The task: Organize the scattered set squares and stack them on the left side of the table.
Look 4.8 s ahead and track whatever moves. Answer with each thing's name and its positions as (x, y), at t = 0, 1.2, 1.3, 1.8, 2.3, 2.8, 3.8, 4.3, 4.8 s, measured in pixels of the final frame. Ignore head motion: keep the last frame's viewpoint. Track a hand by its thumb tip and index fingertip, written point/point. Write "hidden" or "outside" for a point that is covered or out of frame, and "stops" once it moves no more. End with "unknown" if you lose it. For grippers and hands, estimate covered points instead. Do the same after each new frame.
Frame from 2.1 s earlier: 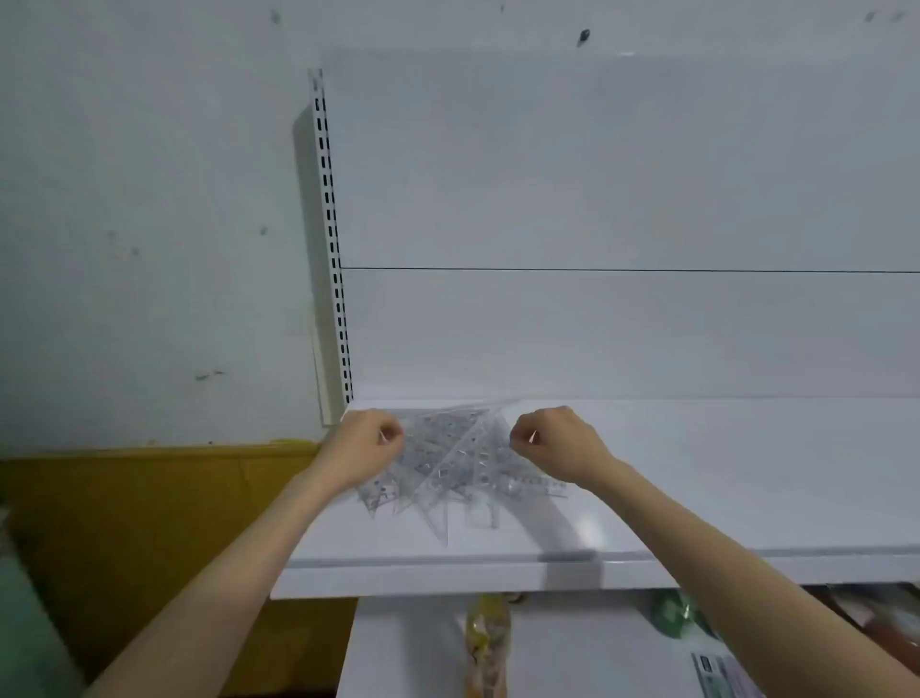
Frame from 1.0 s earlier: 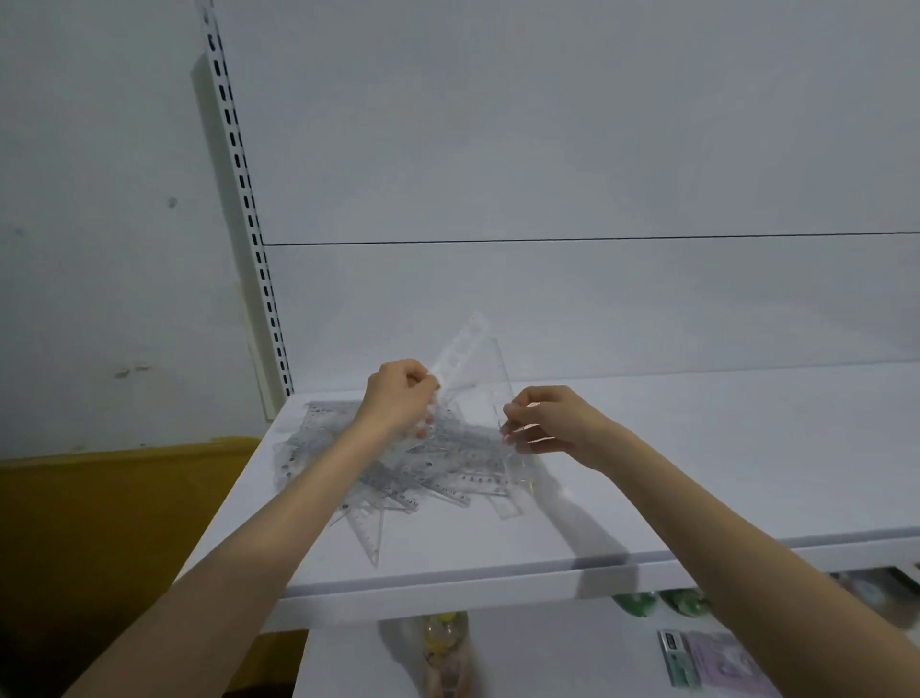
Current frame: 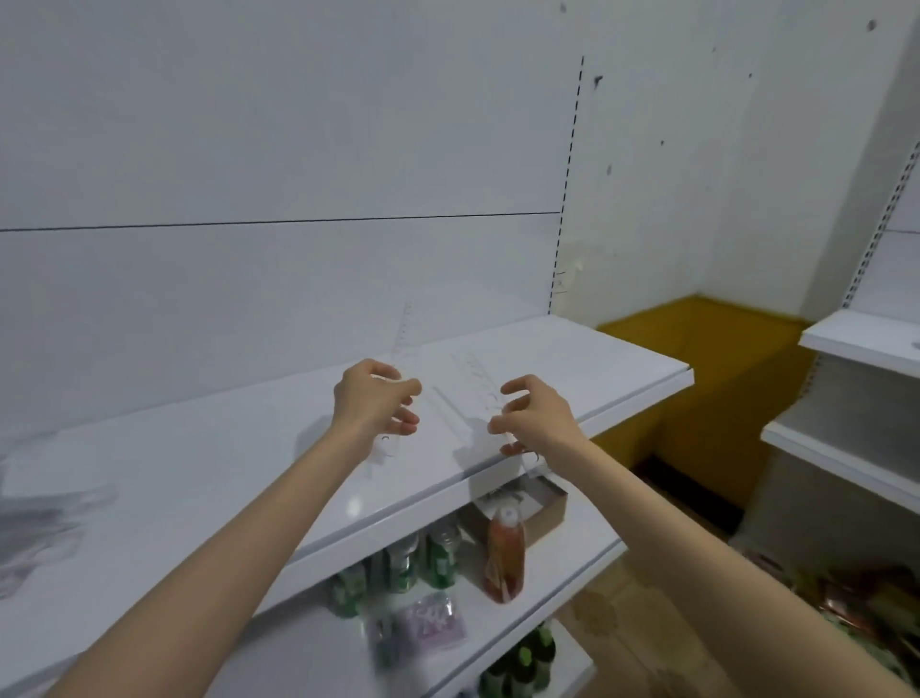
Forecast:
clear straight ruler: (394, 367) (541, 345) (554, 352) (608, 345) (602, 344) hidden hidden hidden hidden
clear straight ruler: (503, 407) (603, 348) (603, 348) (603, 348) hidden hidden hidden hidden hidden
left hand: (418, 390)/(403, 379) (540, 372)/(538, 348) (554, 371)/(560, 347) (526, 357)/(521, 344) (497, 359)/(489, 348) (305, 434)/(287, 423) outside outside outside
right hand: (487, 427)/(499, 391) (587, 343)/(581, 323) (581, 350)/(563, 317) (619, 342)/(612, 335) (597, 338)/(592, 334) (426, 373)/(408, 367) outside outside outside

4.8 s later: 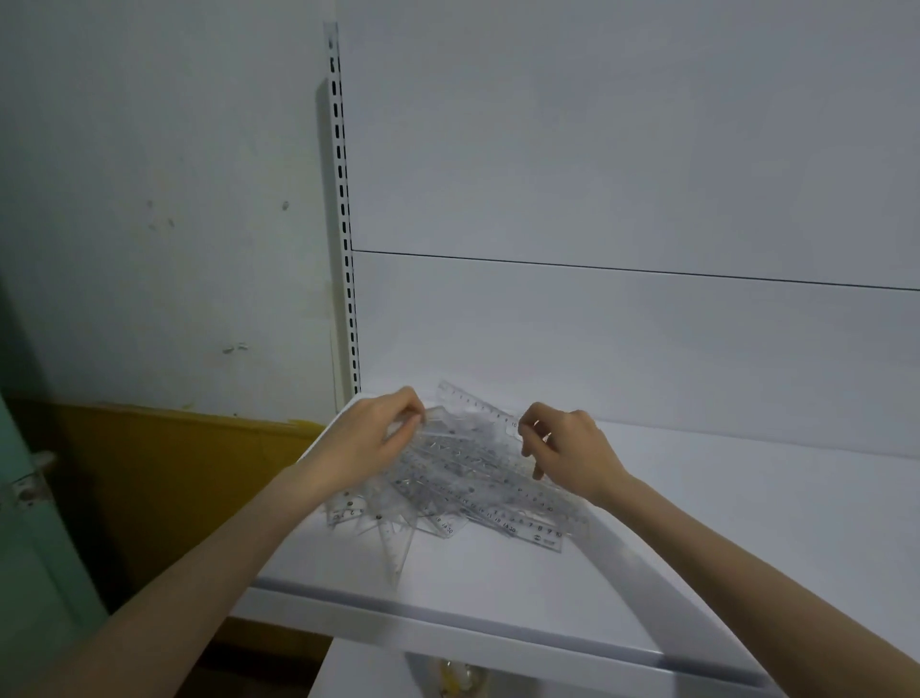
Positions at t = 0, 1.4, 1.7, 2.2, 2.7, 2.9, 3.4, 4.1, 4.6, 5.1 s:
clear plastic set square: (417, 425) outside outside outside outside outside outside stops
clear straight ruler: (503, 419) outside outside outside outside outside hidden hidden hidden hidden
left hand: (417, 419)/(424, 421) outside outside outside outside outside (789, 570)/(768, 542) (374, 511)/(381, 505) (458, 465)/(479, 427) (494, 441)/(497, 441)
right hand: (527, 427)/(524, 440) outside outside outside outside outside (903, 538)/(874, 531) (501, 464)/(519, 465) (514, 472)/(506, 471) (522, 496)/(513, 457)

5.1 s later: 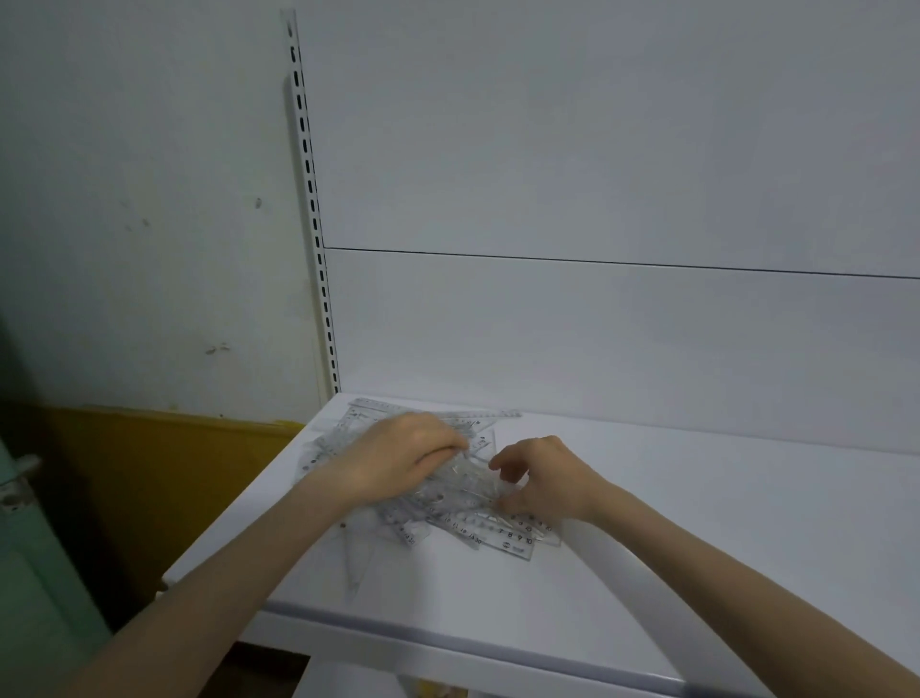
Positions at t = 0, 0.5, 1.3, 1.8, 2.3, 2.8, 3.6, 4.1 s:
clear straight ruler: (438, 461) (449, 416) (515, 418) (859, 475) outside outside outside hidden
clear straight ruler: hidden (523, 499) (666, 491) outside outside outside hidden hidden
left hand: (459, 446)/(467, 445) (471, 419)/(473, 407) (529, 427)/(542, 379) (847, 483)/(864, 451) outside outside outside (886, 525)/(867, 495)
right hand: (492, 501)/(486, 460) (519, 513)/(506, 471) (667, 510)/(674, 475) outside outside outside outside outside

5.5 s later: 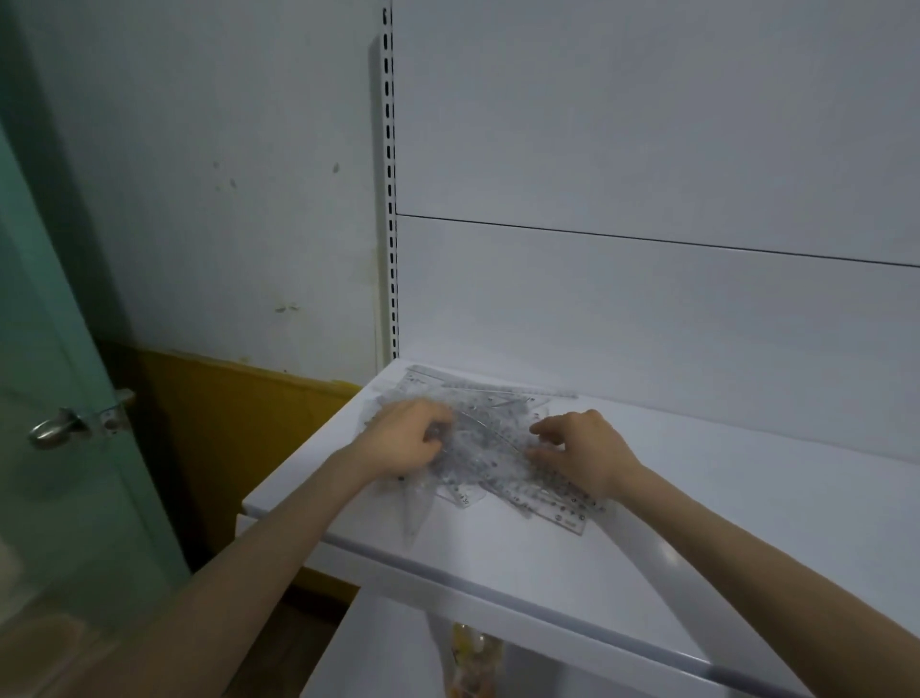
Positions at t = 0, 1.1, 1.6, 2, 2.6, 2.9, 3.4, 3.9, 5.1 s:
clear set square with black numbers: hidden (467, 364) (734, 413) outside outside outside outside hidden hidden
clear straight ruler: hidden (568, 407) (895, 494) outside outside hidden hidden hidden hidden
left hand: (430, 438)/(450, 422) (446, 351)/(448, 346) (724, 444)/(746, 392) outside outside outside outside (747, 523)/(731, 495) (529, 434)/(550, 427)
right hand: (528, 444)/(530, 420) (589, 438)/(579, 403) outside outside outside outside outside (899, 538)/(868, 510) (630, 433)/(623, 429)

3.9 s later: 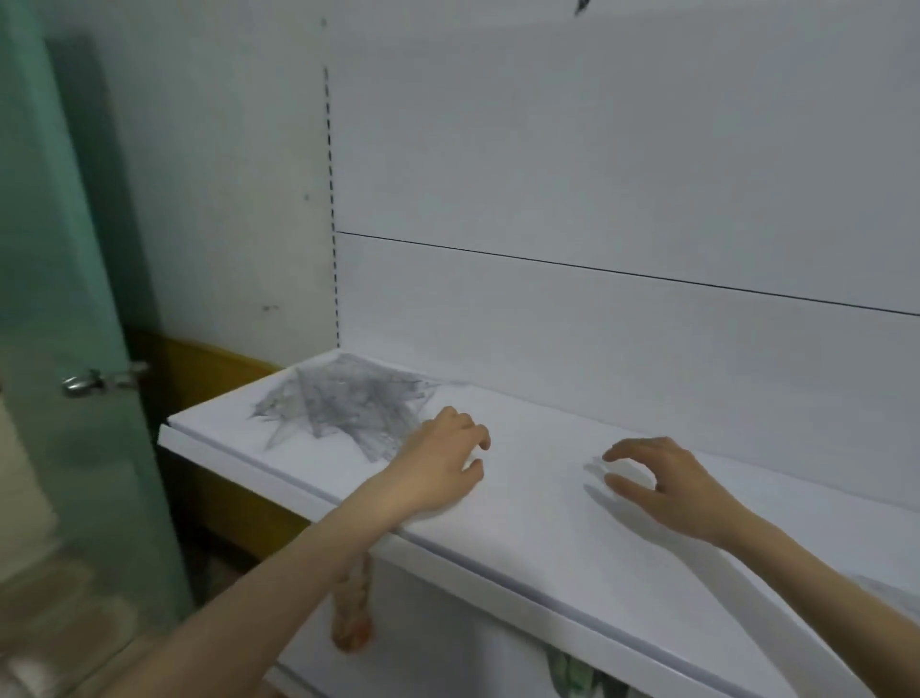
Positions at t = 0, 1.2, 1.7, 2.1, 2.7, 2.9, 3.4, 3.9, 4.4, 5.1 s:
clear straight ruler with black numbers: hidden (450, 397) (471, 397) (509, 421) outside outside outside outside outside hidden
clear straight ruler with black numbers: hidden (397, 415) (405, 393) (444, 375) (781, 481) outside outside outside outside hidden
left hand: (482, 449)/(488, 435) (392, 399)/(414, 398) (404, 394)/(414, 379) (445, 384)/(462, 356) (761, 488)/(780, 454) (900, 565)/(912, 516) outside outside outside (347, 434)/(350, 422)
right hand: (605, 476)/(600, 460) (460, 401)/(457, 398) (480, 402)/(478, 400) (497, 426)/(528, 405) outside outside outside outside outside (506, 434)/(501, 430)

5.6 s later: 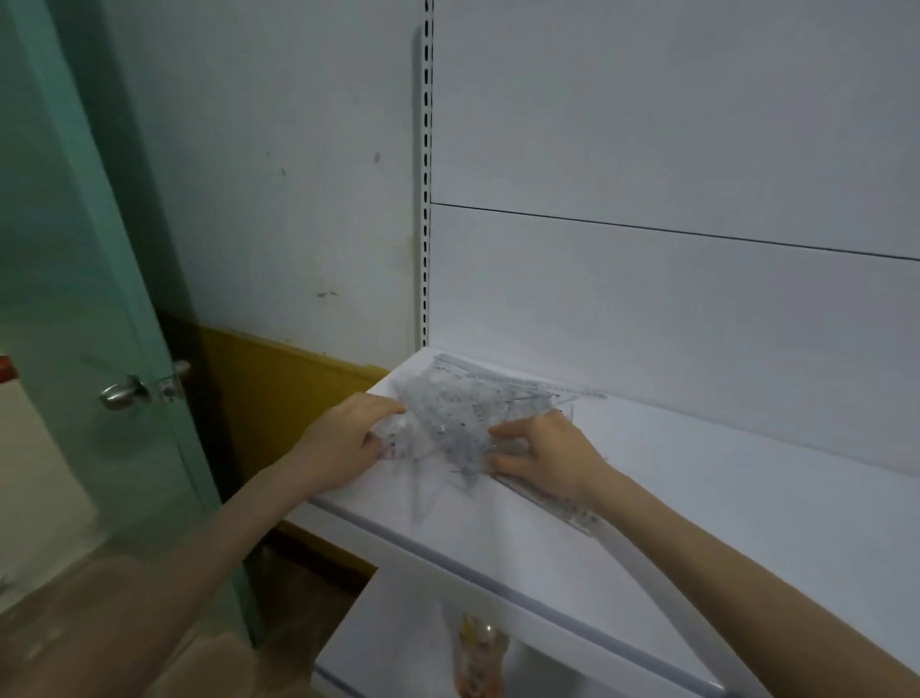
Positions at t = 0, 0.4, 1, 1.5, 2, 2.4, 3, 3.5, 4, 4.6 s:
clear plastic set square: hidden hidden (475, 406) (562, 396) outside outside outside outside (883, 584) (843, 573)
clear straight ruler with black numbers: hidden (550, 405) (616, 414) (751, 453) outside outside hidden hidden hidden hidden
left hand: (374, 429)/(404, 405) (448, 436)/(478, 414) (465, 402)/(470, 404) (561, 368)/(577, 366) outside outside outside (902, 648)/outside (550, 547)/(563, 522) (430, 425)/(442, 399)
right hand: (486, 454)/(491, 425) (560, 416)/(558, 396) (628, 435)/(624, 418) (737, 473)/(735, 448) outside outside outside outside (846, 546)/(818, 511) (497, 463)/(503, 440)

